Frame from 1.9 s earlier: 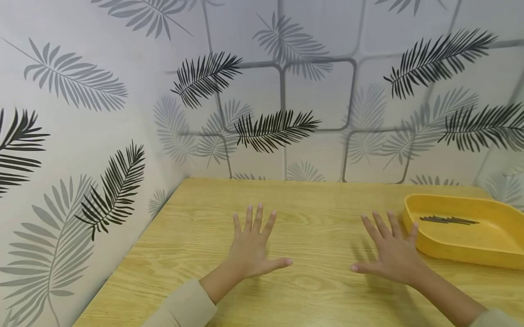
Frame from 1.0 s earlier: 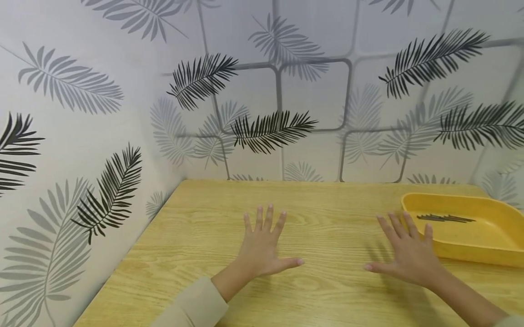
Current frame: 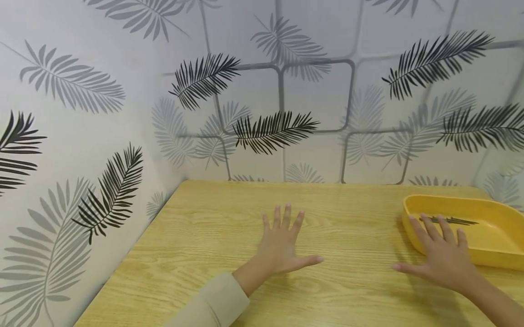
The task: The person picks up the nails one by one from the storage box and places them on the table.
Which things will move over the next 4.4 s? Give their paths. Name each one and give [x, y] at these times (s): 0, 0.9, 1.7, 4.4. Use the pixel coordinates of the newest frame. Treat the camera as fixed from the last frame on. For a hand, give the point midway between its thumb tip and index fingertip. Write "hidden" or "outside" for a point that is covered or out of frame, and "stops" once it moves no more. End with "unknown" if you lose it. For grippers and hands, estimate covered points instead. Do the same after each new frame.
left hand: [309, 227] [329, 225] [342, 221] unknown
right hand: [392, 232] [416, 234] [447, 230] [483, 238]

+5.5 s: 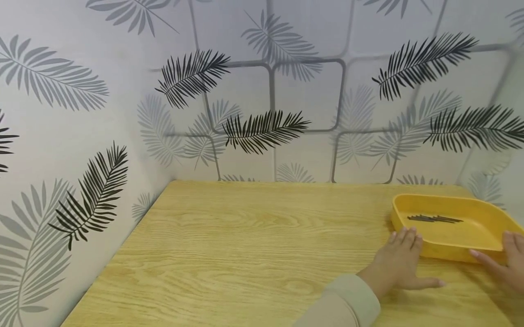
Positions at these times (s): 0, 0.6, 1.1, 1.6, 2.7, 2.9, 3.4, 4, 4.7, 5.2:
yellow plastic storage box: [456, 229] [453, 228] [451, 228] [448, 228] [440, 226] [438, 226] [434, 227] [430, 227] [425, 228] [424, 228]
right hand: [473, 230] [470, 230] [468, 230] [462, 231] [450, 234] [448, 232] [445, 231] [439, 233] [435, 232] [433, 232]

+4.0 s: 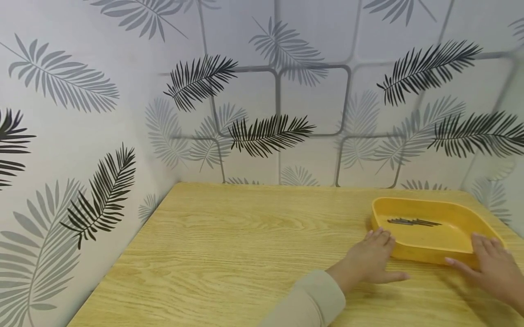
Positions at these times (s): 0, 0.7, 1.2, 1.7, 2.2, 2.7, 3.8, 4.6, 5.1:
yellow plastic storage box: [436, 232] [430, 232] [429, 232] [427, 232] [426, 232] [424, 232] [414, 233] stops
left hand: [392, 250] [387, 249] [385, 249] [383, 249] [383, 249] [381, 249] [372, 242] [376, 224] [376, 224]

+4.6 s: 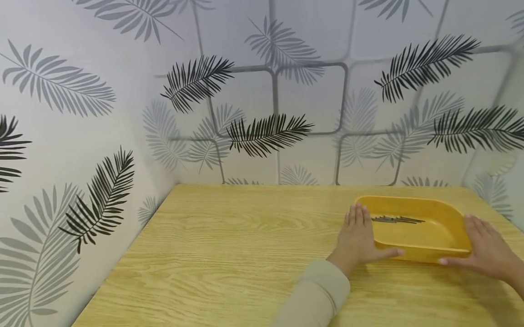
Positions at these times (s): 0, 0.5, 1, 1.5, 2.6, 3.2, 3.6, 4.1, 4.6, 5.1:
yellow plastic storage box: [413, 229] [414, 229] [413, 229] [413, 229] [407, 229] [401, 230] [398, 230] [396, 230] [394, 230] [391, 230]
right hand: [437, 231] [439, 230] [439, 226] [439, 228] [432, 228] [426, 228] [423, 227] [421, 227] [419, 228] [416, 228]

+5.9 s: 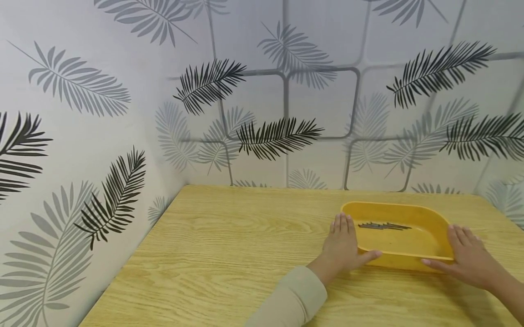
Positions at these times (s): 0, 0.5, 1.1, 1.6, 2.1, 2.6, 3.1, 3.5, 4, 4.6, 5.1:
yellow plastic storage box: [398, 236] [394, 235] [390, 235] [389, 235] [386, 236] [383, 237] [379, 236] [375, 235] [370, 235] [363, 235] [362, 234]
right hand: [424, 233] [420, 233] [415, 233] [415, 233] [412, 234] [410, 235] unknown

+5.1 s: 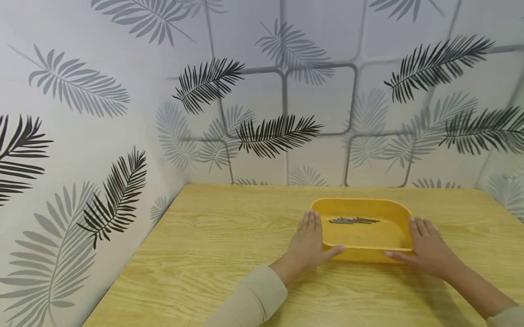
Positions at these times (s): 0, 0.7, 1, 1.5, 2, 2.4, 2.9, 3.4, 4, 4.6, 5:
yellow plastic storage box: [362, 230] [362, 231] [361, 231] [359, 231] [355, 230] [351, 230] [346, 229] [342, 229] [338, 229] [335, 231] [330, 232]

